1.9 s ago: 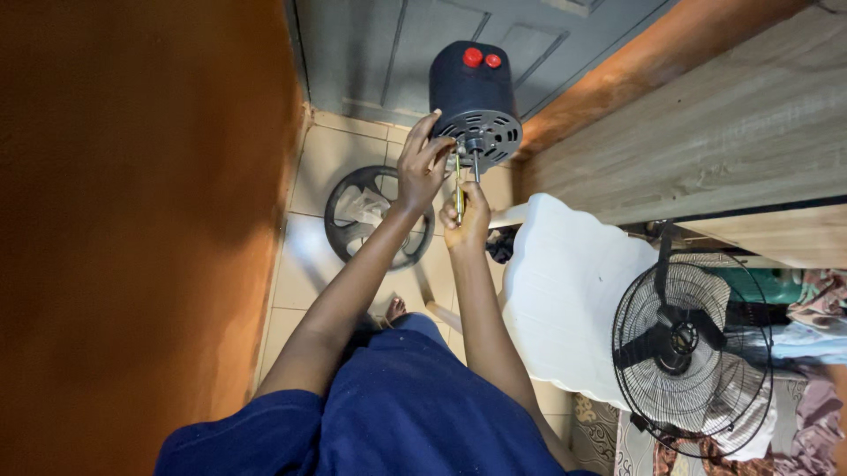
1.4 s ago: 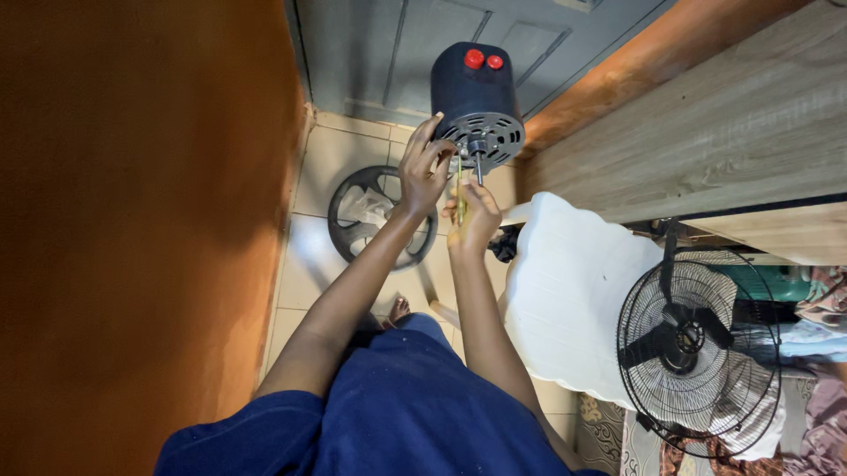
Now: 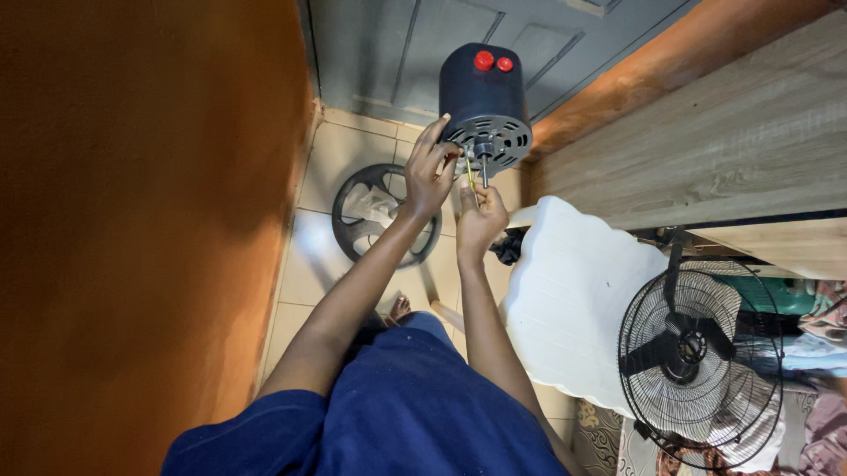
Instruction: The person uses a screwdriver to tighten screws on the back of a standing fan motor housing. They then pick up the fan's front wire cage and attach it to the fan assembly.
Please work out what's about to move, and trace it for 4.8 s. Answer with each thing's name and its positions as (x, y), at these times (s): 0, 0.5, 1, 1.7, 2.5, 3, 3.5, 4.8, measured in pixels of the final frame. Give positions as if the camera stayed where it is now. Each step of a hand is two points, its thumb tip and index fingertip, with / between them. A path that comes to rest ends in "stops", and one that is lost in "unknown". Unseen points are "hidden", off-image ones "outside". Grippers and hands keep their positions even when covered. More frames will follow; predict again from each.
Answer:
left hand: (454, 154)/(454, 151) (454, 156)/(454, 152) (454, 155)/(454, 151) (457, 156)/(456, 151) (458, 155)/(456, 152) (456, 156)/(455, 153) (456, 155)/(454, 153) (456, 156)/(435, 118)

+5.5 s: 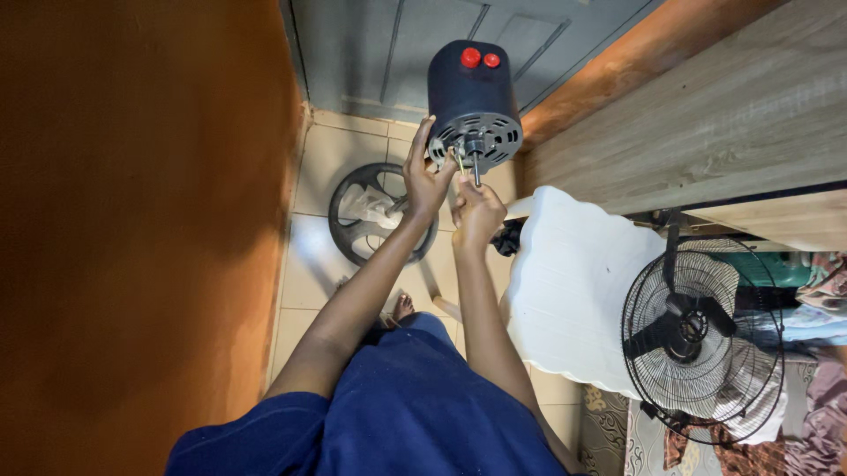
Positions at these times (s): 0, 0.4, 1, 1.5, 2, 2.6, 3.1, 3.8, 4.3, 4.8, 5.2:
yellow screwdriver: (462, 171) (464, 173) (462, 190) (530, 269) (611, 278) (610, 280) (613, 263) (474, 206) (438, 135) (449, 121) (431, 123)
left hand: (452, 154)/(430, 116) (452, 155)/(428, 116) (453, 157)/(429, 122) (434, 156)/(408, 132) (415, 163)/(410, 158) (397, 217)/(398, 213) (371, 281)/(373, 276) (388, 180)/(364, 154) (387, 106)/(376, 106) (388, 115)/(372, 107) (367, 132)/(357, 117)
right hand: (467, 179)/(464, 184) (467, 185)/(468, 180) (467, 179)/(464, 181) (527, 268)/(527, 261) (605, 291)/(609, 292) (601, 281)/(614, 276) (609, 270)/(614, 268) (458, 203)/(458, 196) (420, 125)/(420, 111) (417, 110)/(425, 102) (401, 118)/(407, 111)

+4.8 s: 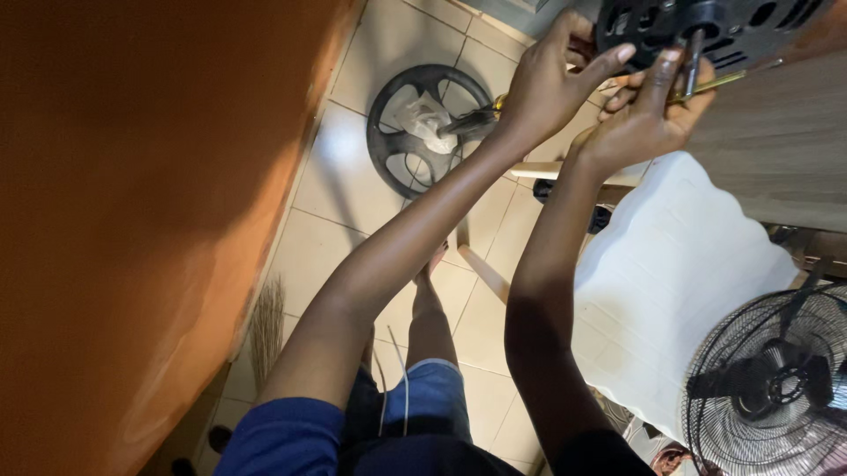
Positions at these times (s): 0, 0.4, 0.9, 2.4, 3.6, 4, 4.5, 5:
yellow screwdriver: (708, 86) (675, 81) (613, 133) (634, 101) (596, 128) (588, 125) (595, 122) (597, 95)
left hand: (630, 53)/(597, 34) (600, 70)/(605, 46) (608, 70)/(613, 49) (619, 56)/(634, 32) (615, 64)/(620, 47) stops
right hand: (669, 57)/(678, 48) (636, 62)/(643, 54) (626, 118)/(625, 94) (613, 96)/(618, 92) (609, 110)/(617, 103) (602, 105)/(605, 101) (606, 100)/(608, 101) (592, 102)/(601, 97)

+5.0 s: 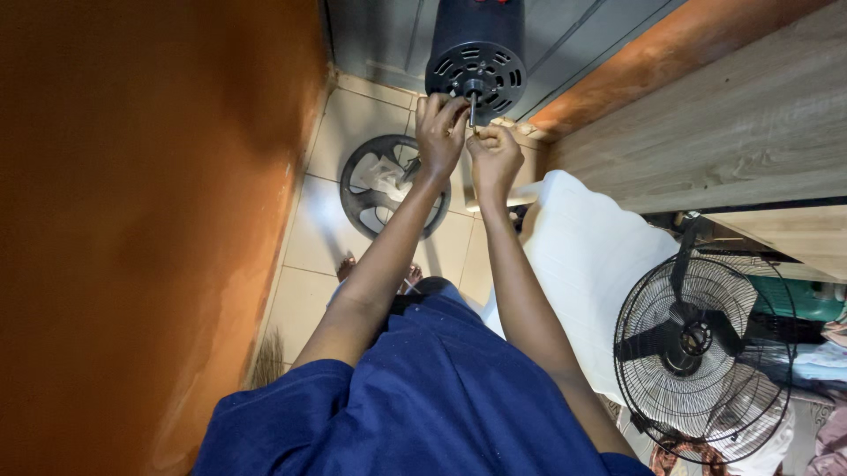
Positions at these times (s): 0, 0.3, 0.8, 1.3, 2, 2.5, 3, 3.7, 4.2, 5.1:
left hand: (468, 109)/(465, 100) (467, 111)/(465, 99) (467, 110)/(465, 99) (466, 111)/(464, 101) (466, 109)/(464, 100) (465, 111)/(463, 102) (460, 98)/(439, 80) (471, 104)/(455, 97) stops

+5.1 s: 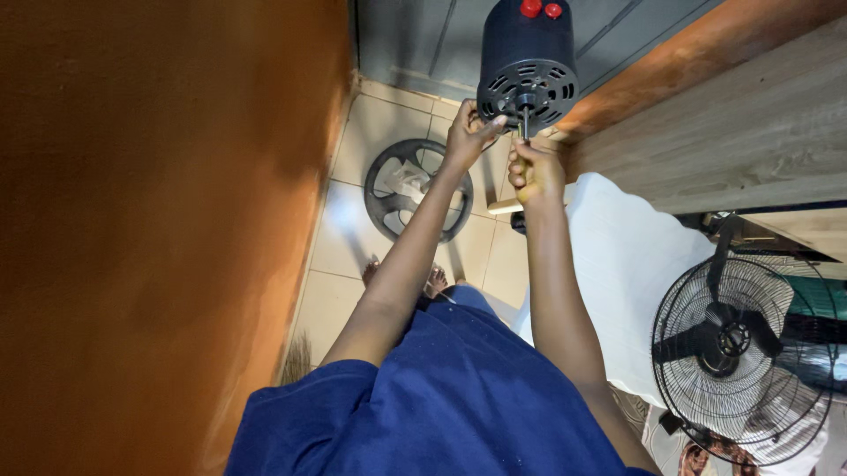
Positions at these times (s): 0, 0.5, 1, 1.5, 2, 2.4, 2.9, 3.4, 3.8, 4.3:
yellow screwdriver: (517, 145) (522, 141) (523, 143) (522, 144) (527, 149) (513, 149) (516, 152) (512, 154) (509, 171) (510, 165)
left hand: (503, 118)/(490, 110) (499, 123)/(489, 114) (501, 121)/(490, 112) (497, 123)/(486, 113) (498, 123)/(486, 113) (495, 123)/(486, 112) (491, 124)/(482, 115) (474, 56)/(476, 67) (503, 60)/(479, 49) (492, 59)/(476, 55)
right hand: (517, 144)/(514, 142) (521, 142)/(518, 141) (516, 148)/(520, 143) (522, 144)/(527, 142) (521, 149)/(523, 146) (519, 143)/(507, 141) (510, 146)/(504, 146) (516, 158)/(518, 152) (511, 155)/(508, 150) (511, 155)/(503, 157)

